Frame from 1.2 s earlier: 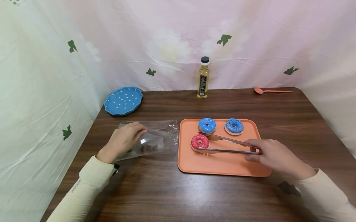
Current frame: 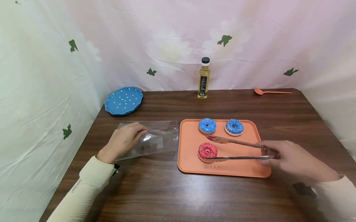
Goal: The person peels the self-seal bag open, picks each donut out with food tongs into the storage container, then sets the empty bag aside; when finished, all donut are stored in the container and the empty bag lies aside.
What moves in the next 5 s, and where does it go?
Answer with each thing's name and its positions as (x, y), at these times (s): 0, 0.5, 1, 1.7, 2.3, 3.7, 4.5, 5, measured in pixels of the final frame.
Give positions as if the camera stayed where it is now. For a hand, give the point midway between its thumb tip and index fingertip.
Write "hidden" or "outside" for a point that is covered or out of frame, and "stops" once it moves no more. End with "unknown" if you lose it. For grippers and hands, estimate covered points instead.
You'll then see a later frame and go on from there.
metal food tongs: (241, 150) (227, 135) (201, 133) (175, 136) (157, 137) (160, 134) (176, 134) (190, 132)
blue frosted donut: hidden hidden hidden hidden hidden (140, 141) (155, 138) (166, 135)
right hand: (261, 157) (245, 143) (219, 138) (193, 139) (173, 136) (175, 133) (193, 137) (208, 135)

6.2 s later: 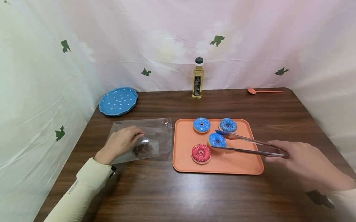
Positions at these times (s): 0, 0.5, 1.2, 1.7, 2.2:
metal food tongs: (249, 146) (253, 149) (267, 153) (274, 153) (284, 132)
blue frosted donut: (217, 142) (222, 146) (234, 152) stops
left hand: (145, 137) (144, 137) (145, 139) (146, 141) (148, 145)
right hand: (269, 156) (274, 156) (291, 159) (296, 158) (304, 143)

